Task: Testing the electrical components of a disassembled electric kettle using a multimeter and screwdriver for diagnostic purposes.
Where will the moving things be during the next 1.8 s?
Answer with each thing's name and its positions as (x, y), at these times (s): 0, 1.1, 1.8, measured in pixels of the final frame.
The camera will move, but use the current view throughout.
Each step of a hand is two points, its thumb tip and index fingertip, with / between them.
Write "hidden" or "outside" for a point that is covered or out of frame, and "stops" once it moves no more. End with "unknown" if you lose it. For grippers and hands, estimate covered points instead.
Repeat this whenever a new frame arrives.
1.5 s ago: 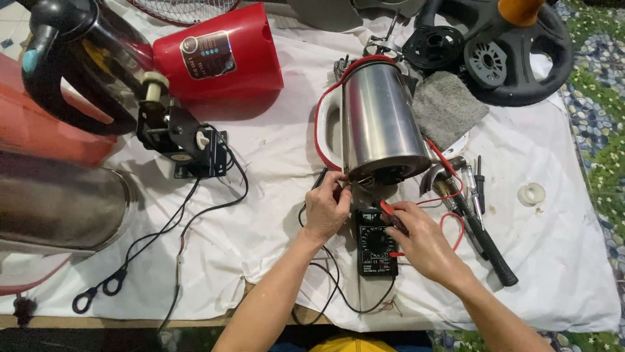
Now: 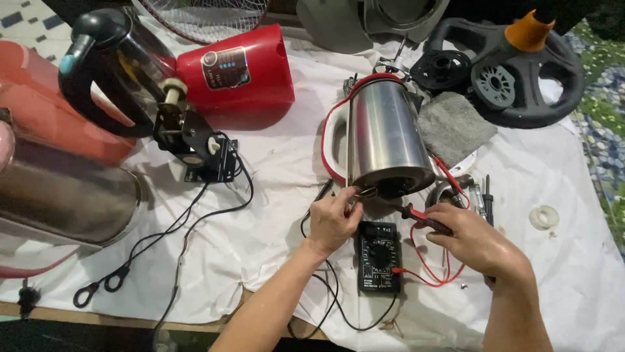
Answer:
red and black screwdriver: (426, 220) (420, 224) (413, 224)
right hand: (427, 235)/(422, 221) (416, 237)/(408, 230) (408, 235)/(401, 224)

